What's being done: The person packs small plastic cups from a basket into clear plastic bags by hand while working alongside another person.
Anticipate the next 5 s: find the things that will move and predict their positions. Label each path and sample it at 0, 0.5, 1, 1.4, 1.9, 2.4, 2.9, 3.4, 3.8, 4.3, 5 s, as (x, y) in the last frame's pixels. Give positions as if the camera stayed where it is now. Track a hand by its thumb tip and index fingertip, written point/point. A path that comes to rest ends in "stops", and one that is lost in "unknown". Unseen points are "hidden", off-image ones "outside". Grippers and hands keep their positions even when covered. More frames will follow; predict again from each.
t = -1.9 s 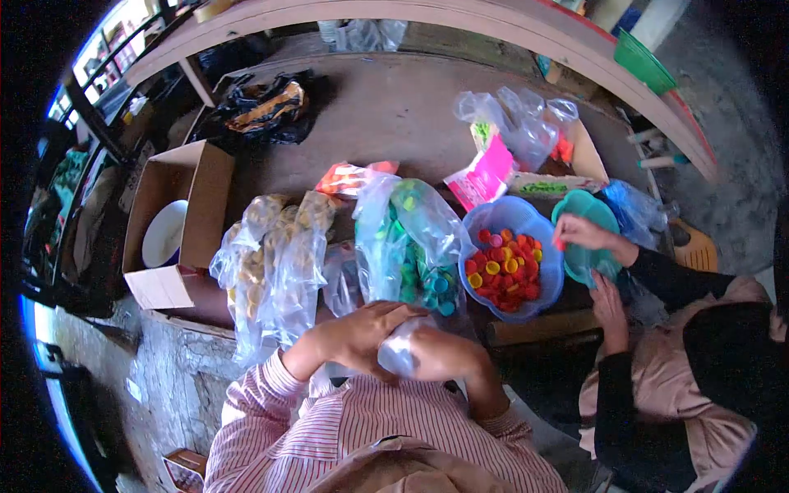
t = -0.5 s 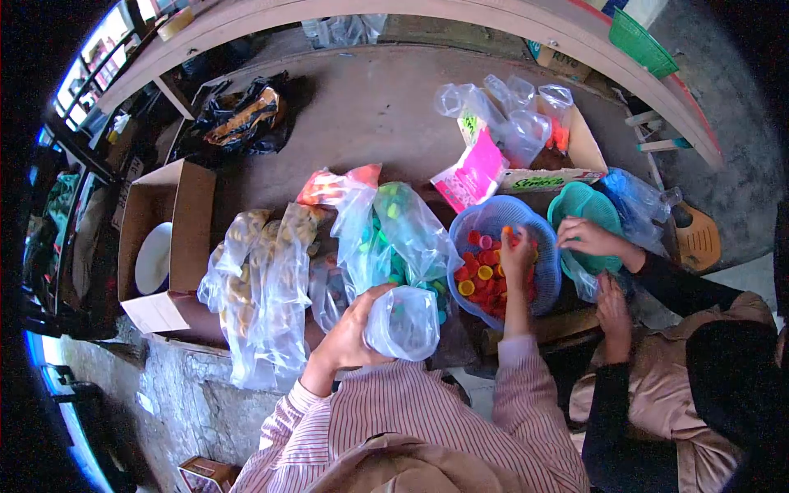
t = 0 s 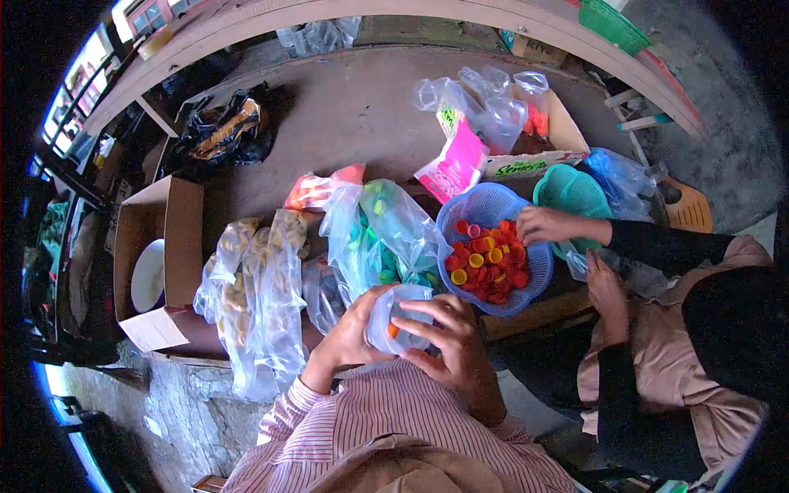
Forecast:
small orange plastic cup: hidden hidden (505, 224) (499, 250) (492, 258) hidden hidden hidden hidden hidden hidden
right hand: (403, 348)/(407, 319) (491, 253)/(494, 249) (505, 224)/(512, 223) (510, 243)/(510, 243) (495, 259)/(499, 255) (420, 314)/(423, 308) (458, 278)/(470, 277) (477, 284)/(482, 271) (400, 343)/(401, 331) (495, 285)/(498, 281) (492, 230)/(501, 227)

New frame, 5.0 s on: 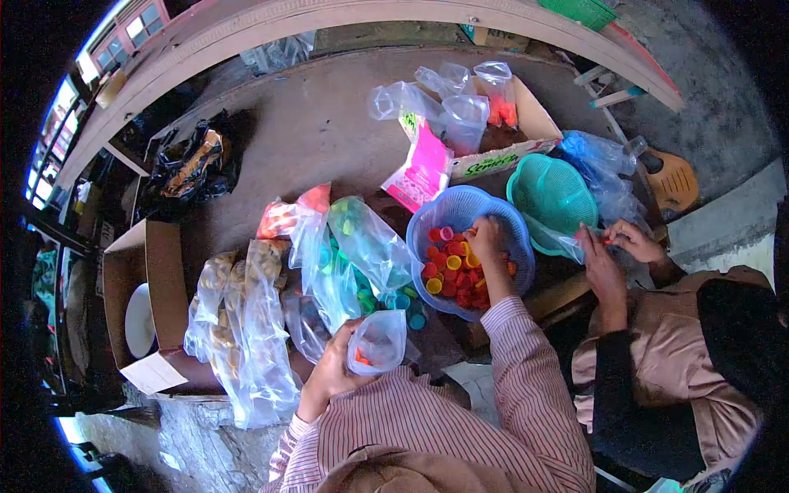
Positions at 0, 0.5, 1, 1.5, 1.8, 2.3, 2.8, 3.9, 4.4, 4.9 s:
right hand: (467, 233)/(477, 228) (473, 262)/(469, 256) (433, 313)/(433, 300) (512, 266)/(514, 261) (506, 273)/(514, 265) (386, 366)/(388, 344) (497, 250)/(506, 248) (378, 385)/(380, 357) (499, 276)/(504, 268) (486, 281)/(493, 273)

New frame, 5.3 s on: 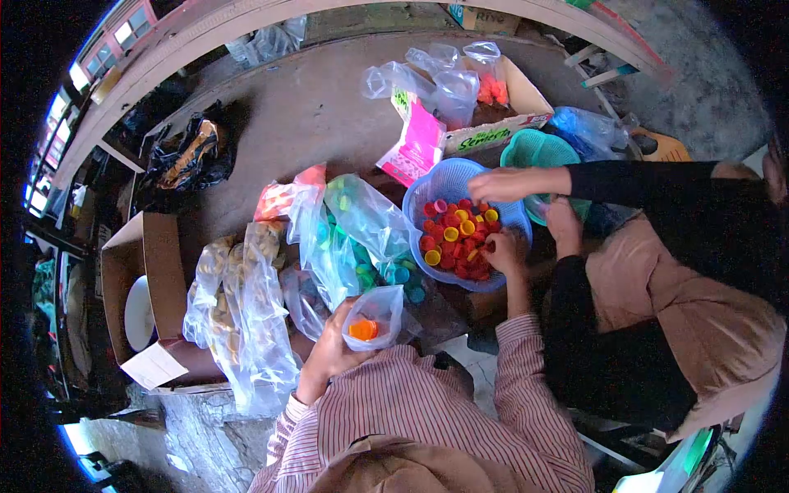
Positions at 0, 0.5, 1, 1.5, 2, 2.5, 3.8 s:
right hand: (483, 252)/(490, 241) (478, 255)/(482, 247) (476, 253)/(479, 243) (436, 279)/(439, 269) (473, 271)/(486, 266) (458, 288)/(469, 271) (469, 191)/(474, 195)

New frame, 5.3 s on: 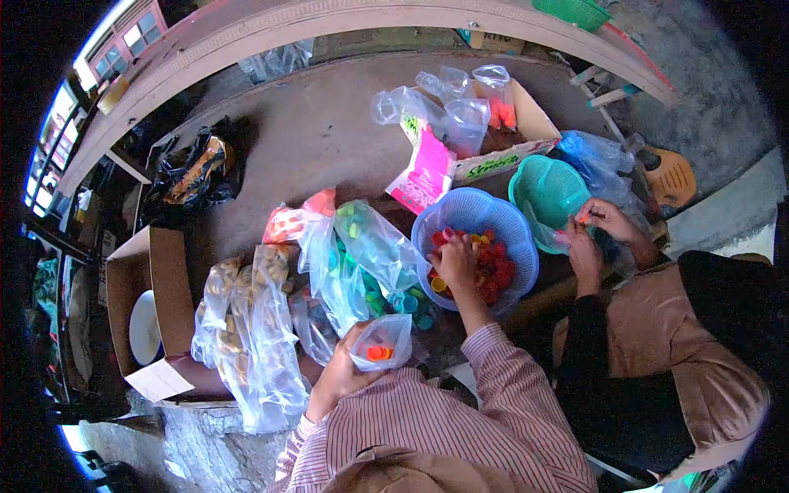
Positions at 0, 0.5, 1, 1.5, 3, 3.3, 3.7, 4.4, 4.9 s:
right hand: (436, 254)/(443, 250) (460, 246)/(453, 248) (393, 352)/(390, 341) (464, 226)/(463, 228) (498, 253)/(499, 249) (495, 239)/(499, 241) (475, 271)/(474, 272) (424, 328)/(427, 322) (486, 235)/(487, 227)

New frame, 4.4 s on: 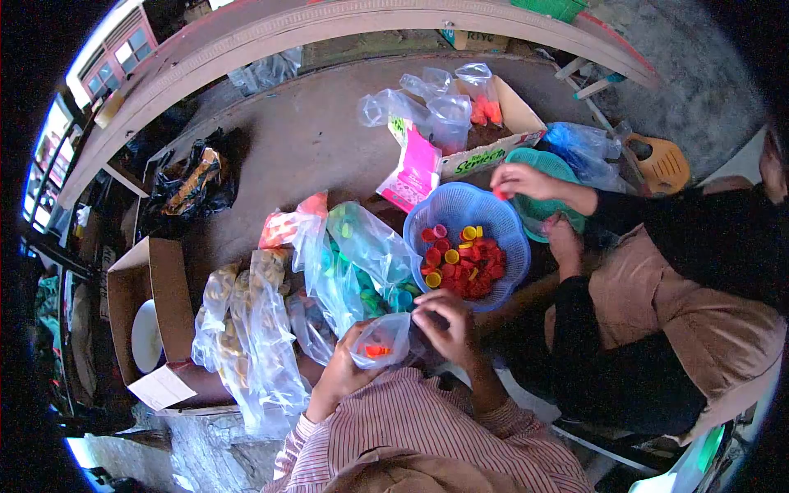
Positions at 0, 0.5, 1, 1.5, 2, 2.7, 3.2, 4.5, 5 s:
clear plastic bag: (381, 341) (379, 337) (382, 333) (381, 333) (380, 332) (381, 340) (374, 338) (371, 353) (371, 357)
left hand: (388, 367)/(378, 326) (383, 366)/(374, 321) (383, 360)/(377, 319) (383, 362)/(377, 320) (383, 362)/(377, 322) (385, 367)/(377, 326) (378, 365)/(368, 322) (376, 378)/(361, 334) (377, 382)/(365, 339)
right hand: (416, 317)/(418, 312) (477, 228)/(477, 221) (504, 241)/(507, 237) (473, 226)/(475, 226) (428, 287)/(436, 279) (447, 265)/(448, 257) (444, 246)/(446, 243) (464, 277)/(470, 270) (461, 276)/(466, 273)

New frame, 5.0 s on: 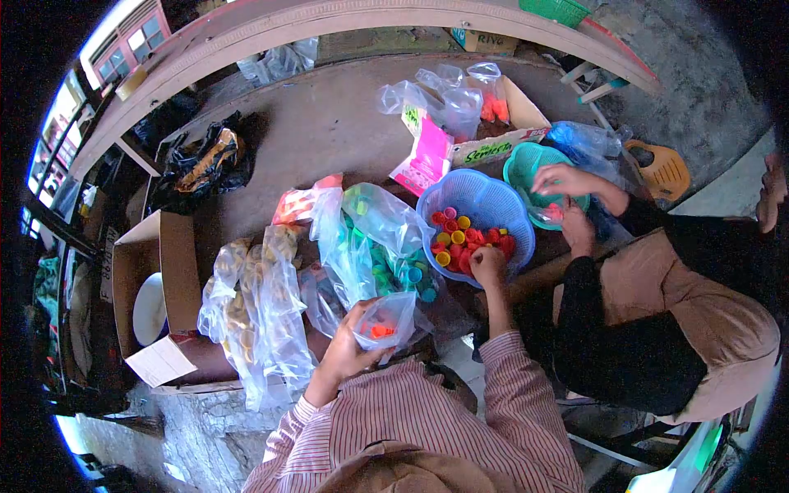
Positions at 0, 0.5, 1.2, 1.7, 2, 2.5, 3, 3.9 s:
clear plastic bag: (385, 320) (385, 309) (370, 301) (374, 288) stops
small red plastic cup: hidden (475, 249) (378, 270) (425, 237) (364, 298) hidden hidden hidden
left hand: (389, 347)/(380, 302) (388, 338)/(379, 293) (383, 326)/(368, 273) (381, 318)/(365, 267) (383, 318)/(366, 268) stops
right hand: (469, 257)/(474, 255) (479, 248)/(465, 234) (380, 287)/(387, 279) (449, 232)/(409, 233) (376, 300)/(379, 285) (459, 235)/(461, 231) (463, 227)/(450, 228) (463, 256)/(470, 246)

